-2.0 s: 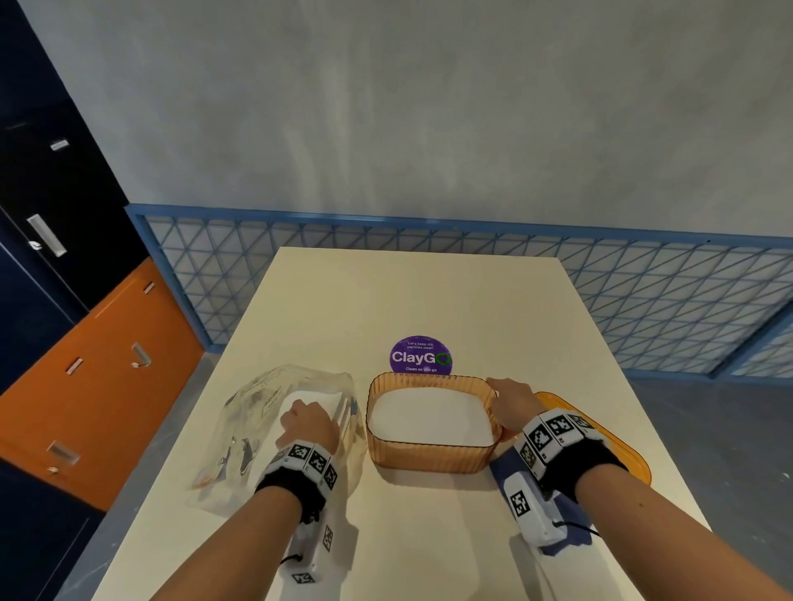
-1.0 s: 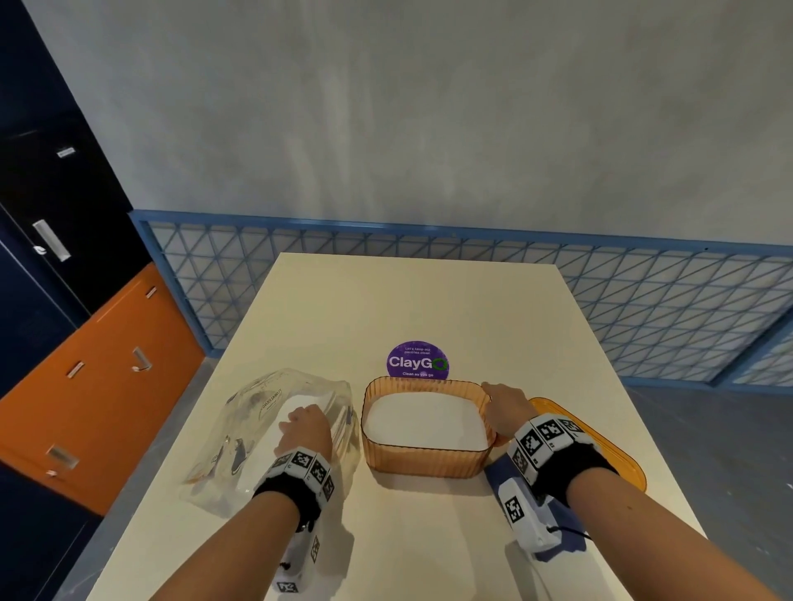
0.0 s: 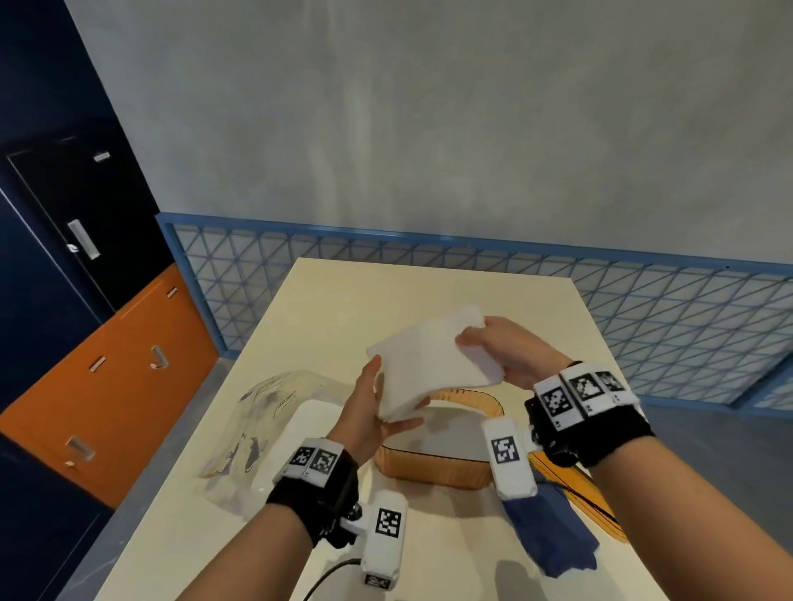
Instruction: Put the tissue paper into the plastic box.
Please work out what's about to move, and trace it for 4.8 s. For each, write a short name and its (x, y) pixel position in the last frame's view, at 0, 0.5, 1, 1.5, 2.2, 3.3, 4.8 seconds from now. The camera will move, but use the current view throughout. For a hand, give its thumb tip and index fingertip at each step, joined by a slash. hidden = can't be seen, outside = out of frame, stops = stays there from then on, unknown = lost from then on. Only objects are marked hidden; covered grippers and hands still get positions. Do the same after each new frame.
white tissue sheet: (432, 359) (439, 416) (445, 426) (444, 429) (443, 425) (443, 425) hidden
white tissue sheet: hidden (316, 436) (316, 436) (316, 436) (316, 436) (339, 385) (450, 417)
left hand: (380, 358)/(395, 364) (387, 409)/(373, 364) (416, 423)/(427, 398) (411, 440)/(434, 408) (348, 441)/(316, 419) (319, 401)/(321, 392) (390, 412)/(391, 376)
right hand: (456, 341)/(452, 341) (480, 408)/(479, 411) (464, 413)/(455, 378) (480, 448)/(452, 409) (507, 410)/(500, 386) (506, 407)/(500, 388) (490, 412)/(491, 408)

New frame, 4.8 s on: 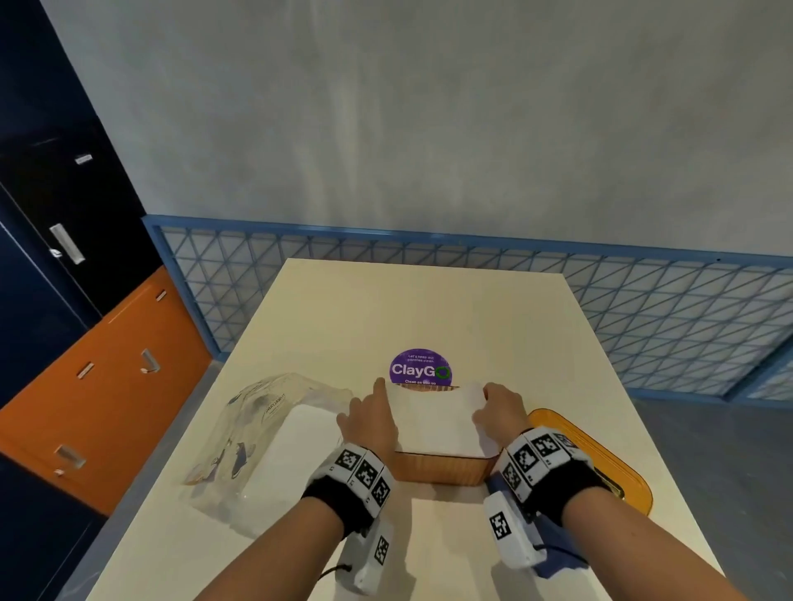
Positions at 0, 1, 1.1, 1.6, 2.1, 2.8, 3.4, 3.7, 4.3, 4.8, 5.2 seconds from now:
white tissue sheet: (436, 420) (432, 431) (430, 432) (431, 437) (431, 437) (431, 437) (431, 437) (431, 437) (431, 437) hidden hidden
white tissue sheet: (295, 454) (295, 454) (295, 454) (295, 454) (305, 427) (301, 420) (407, 376) (435, 371) (434, 400) (437, 419) (439, 422)
left hand: (378, 414)/(379, 378) (401, 432)/(417, 413) (386, 433)/(424, 409) (321, 415)/(317, 408) (323, 447)/(309, 437) (305, 434)/(305, 425) (418, 419)/(419, 385) (364, 368)/(359, 368) (393, 399)/(377, 353) (385, 415)/(363, 366) (400, 411)/(413, 371)
right hand: (480, 412)/(481, 408) (467, 441)/(437, 405) (465, 441)/(437, 404) (493, 407)/(484, 378) (497, 416)/(491, 377) (496, 415)/(490, 380) (420, 341)/(415, 352) (460, 344)/(453, 334) (479, 397)/(472, 376) (474, 415)/(481, 403) (471, 415)/(468, 369)

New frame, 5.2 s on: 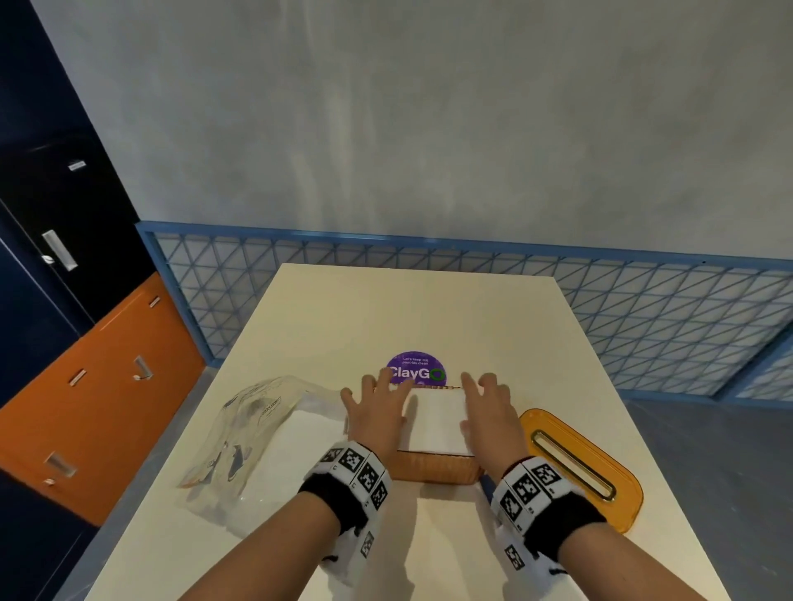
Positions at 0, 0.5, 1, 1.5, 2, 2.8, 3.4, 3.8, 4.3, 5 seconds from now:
white tissue sheet: (290, 456) (290, 456) (290, 456) (290, 456) (308, 433) (306, 428) (413, 386) (389, 343) (367, 333) (398, 362)
left hand: (395, 412)/(408, 372) (372, 429)/(420, 411) (324, 399)/(323, 390) (324, 459)/(305, 439) (334, 454)/(315, 442) (299, 443)/(300, 434) (392, 413)/(404, 382) (380, 357)/(378, 349) (372, 340)/(371, 337) (354, 332)/(360, 328)
right hand: (466, 415)/(461, 370) (452, 439)/(440, 408) (484, 403)/(478, 377) (489, 414)/(488, 383) (490, 413)/(488, 383) (490, 415)/(488, 385) (406, 341)/(407, 352) (454, 336)/(434, 377) (441, 344)/(432, 378) (442, 341)/(450, 331)

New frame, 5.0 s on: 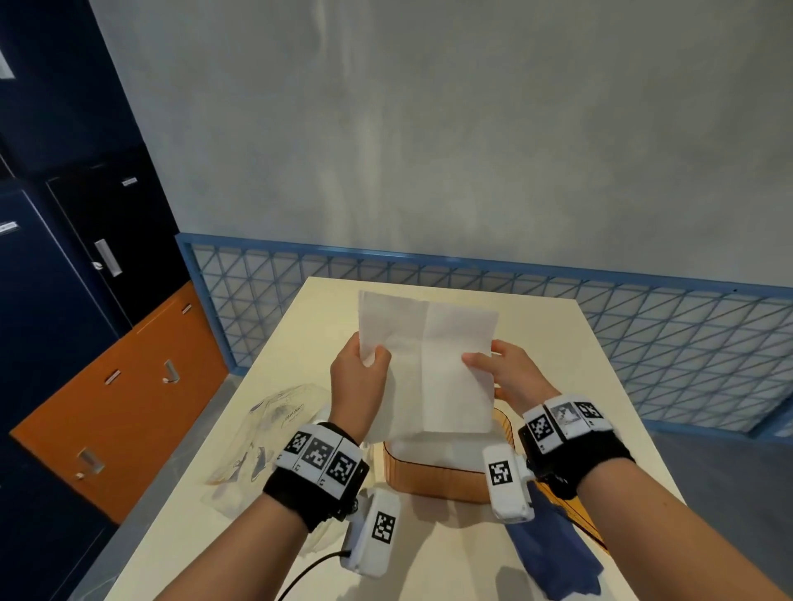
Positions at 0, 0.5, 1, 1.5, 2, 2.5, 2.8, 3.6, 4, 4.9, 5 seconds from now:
white tissue sheet: (426, 366) (451, 338) (447, 362) (451, 398) (453, 430) stops
white tissue sheet: (314, 446) (314, 446) (314, 446) (314, 446) (314, 446) (314, 446) (314, 446) (314, 446) (314, 446) (327, 416) (327, 416)
left hand: (379, 343)/(384, 340) (460, 381)/(453, 360) (405, 376)/(399, 356) (403, 396)/(390, 357) (399, 416)/(393, 364) (415, 453)/(442, 423) (392, 440)/(439, 426) (395, 423)/(413, 408) (341, 459)/(328, 444) (334, 456)/(333, 444) (327, 462)/(330, 443)
right hand: (462, 356)/(470, 347) (445, 333)/(442, 333) (480, 356)/(480, 341) (490, 399)/(492, 386) (493, 431)/(502, 393) (482, 465)/(454, 427) (495, 463)/(457, 428) (483, 445)/(460, 421) (495, 422)/(492, 398) stops

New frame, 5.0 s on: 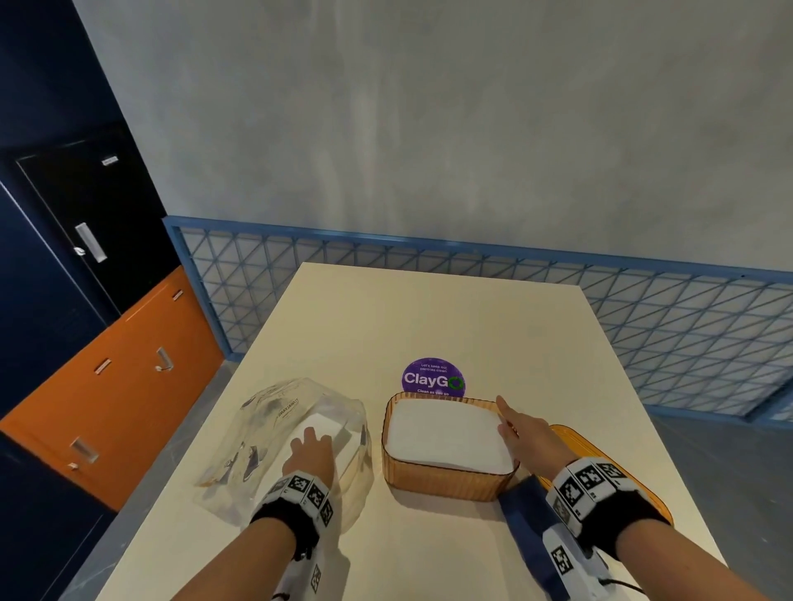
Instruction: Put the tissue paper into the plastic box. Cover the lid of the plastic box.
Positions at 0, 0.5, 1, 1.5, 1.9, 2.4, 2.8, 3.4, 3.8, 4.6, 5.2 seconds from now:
white tissue sheet: (317, 432) (372, 365) (445, 407) (481, 388) (478, 426) (483, 379) (462, 403) (455, 436) (456, 443) (471, 444) (471, 444)
orange slotted plastic lid: (606, 476) (606, 476) (606, 476) (606, 476) (606, 476) (606, 476) (606, 476) (606, 476) (606, 476) (606, 476) (650, 513)
left hand: (323, 459)/(326, 439) (353, 388)/(361, 374) (443, 422)/(432, 384) (420, 362)/(422, 367) (414, 381)/(407, 353) (409, 360)/(424, 373) (409, 392)/(387, 356) (429, 430)/(452, 408) (419, 445)/(448, 431) (454, 456)/(447, 453) (446, 454)/(452, 431)
right hand: (499, 421)/(499, 393) (467, 340)/(458, 353) (463, 352)/(453, 346) (490, 349)/(510, 298) (488, 383)/(492, 379) (486, 352)/(487, 342) (502, 396)/(509, 381) (463, 435)/(446, 401) (478, 462)/(453, 423) (570, 501)/(592, 439) (576, 525)/(591, 451)

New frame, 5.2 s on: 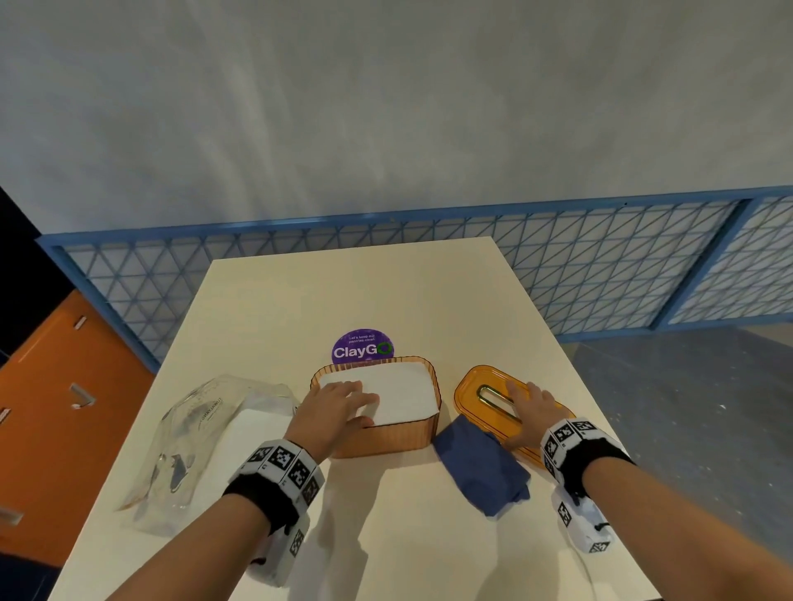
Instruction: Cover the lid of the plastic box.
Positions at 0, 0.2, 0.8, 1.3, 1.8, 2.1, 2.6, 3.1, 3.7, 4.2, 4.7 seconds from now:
orange slotted plastic lid: (512, 411) (512, 409) (510, 411) (477, 385) (467, 382) (474, 385) (482, 382) (487, 378) (488, 388) (481, 404) (479, 394)
left hand: (372, 414)/(377, 392) (370, 416)/(378, 393) (350, 428)/(371, 392) (366, 420)/(376, 401) (389, 421)/(395, 398) (404, 415)/(405, 397) (421, 404)/(420, 384) (412, 425)/(419, 390) (378, 427)/(389, 402) (377, 403)/(382, 399) (367, 401)/(366, 400)
right hand: (502, 447)/(508, 380) (502, 449)/(509, 380) (497, 443)/(511, 377) (469, 420)/(487, 347) (464, 416)/(485, 342) (466, 420)/(490, 347) (465, 419)/(490, 347) (465, 417)/(487, 343) (466, 423)/(486, 353) (463, 437)/(483, 369) (462, 428)/(482, 359)

